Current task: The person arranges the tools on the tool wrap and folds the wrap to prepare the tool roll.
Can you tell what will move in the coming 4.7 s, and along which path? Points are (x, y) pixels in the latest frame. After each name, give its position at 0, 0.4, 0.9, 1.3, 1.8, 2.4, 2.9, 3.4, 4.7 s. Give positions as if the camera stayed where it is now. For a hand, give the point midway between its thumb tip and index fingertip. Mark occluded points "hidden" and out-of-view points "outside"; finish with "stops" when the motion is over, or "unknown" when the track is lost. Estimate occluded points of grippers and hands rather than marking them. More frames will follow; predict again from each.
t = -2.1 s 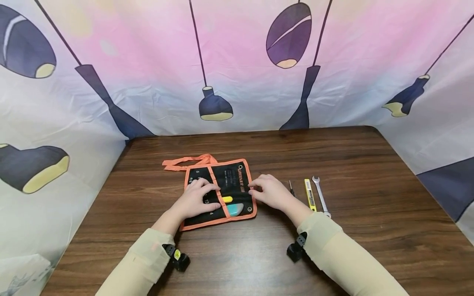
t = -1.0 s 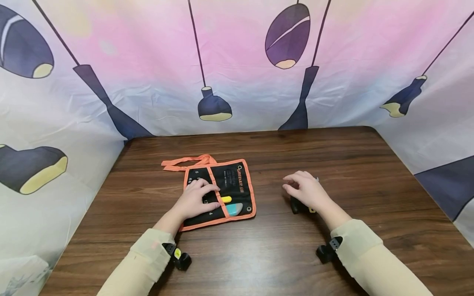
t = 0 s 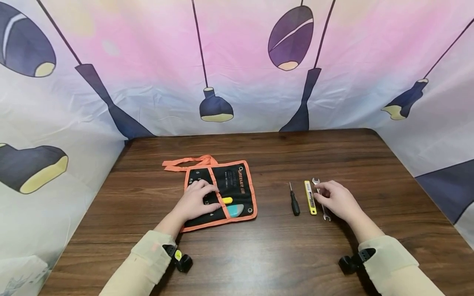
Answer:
right hand: (310, 192) (309, 193) (312, 194) (316, 198) (316, 200) (318, 197) (319, 201) (319, 200) (321, 197)

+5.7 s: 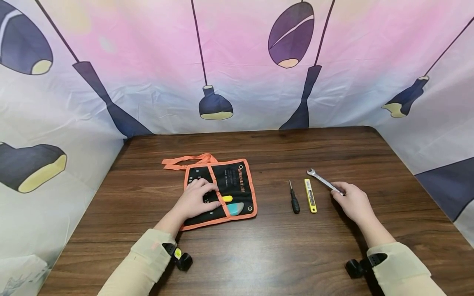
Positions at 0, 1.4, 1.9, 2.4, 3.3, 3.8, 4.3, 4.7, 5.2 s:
silver open-end wrench: (327, 183) (329, 180) (311, 179) (287, 181) (265, 188) (260, 186) (251, 186) (248, 186) (242, 188)
right hand: (328, 187) (328, 182) (309, 183) (286, 183) (263, 189) (258, 188) (249, 188) (247, 187) (240, 189)

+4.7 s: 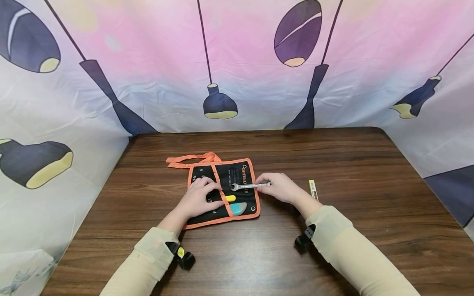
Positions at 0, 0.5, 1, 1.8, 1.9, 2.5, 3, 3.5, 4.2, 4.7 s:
silver open-end wrench: (252, 186) (245, 188) (241, 189) (241, 189) (241, 189) (242, 190) (242, 190) (239, 190) (235, 191) (231, 191)
right hand: (250, 187) (244, 189) (238, 189) (237, 191) (239, 191) (251, 191) (252, 191) (250, 191) (245, 191) (240, 190)

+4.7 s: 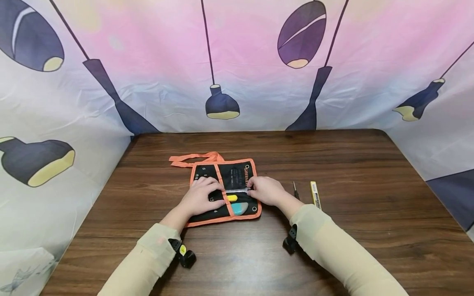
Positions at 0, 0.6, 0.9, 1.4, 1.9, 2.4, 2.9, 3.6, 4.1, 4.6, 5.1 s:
left hand: (219, 197) (219, 197) (219, 197) (219, 197) (219, 197) (219, 196) (219, 196) (220, 186) stops
right hand: (242, 191) (244, 192) (244, 192) (238, 192) (231, 192) (230, 192) (230, 191) (239, 184) (266, 172) (288, 167) (303, 176)

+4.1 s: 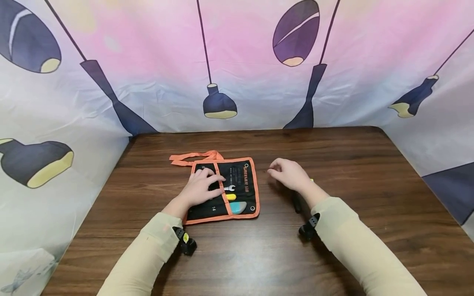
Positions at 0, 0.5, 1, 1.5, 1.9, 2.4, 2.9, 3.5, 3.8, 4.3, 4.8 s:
slim yellow blade case: (312, 181) (312, 181) (312, 181) (315, 195) (319, 192) (317, 191) (317, 189) (309, 181) (299, 178) (284, 175) (267, 175)
right hand: (264, 170) (285, 165) (301, 174) (306, 188) (308, 187) (313, 197) (315, 194) (308, 186) (299, 183) (283, 179) (266, 178)

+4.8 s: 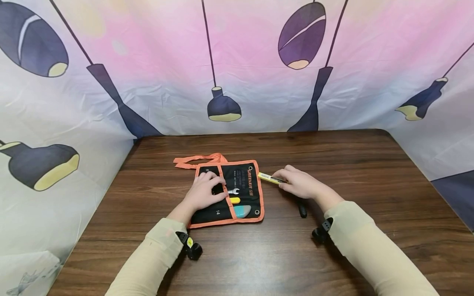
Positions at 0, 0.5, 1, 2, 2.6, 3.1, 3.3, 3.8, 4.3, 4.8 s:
slim yellow blade case: (274, 180) (255, 182) (249, 185) (242, 185) stops
right hand: (270, 181) (252, 184) (246, 187) (237, 186) (236, 186) (240, 183) (244, 184) (251, 185) stops

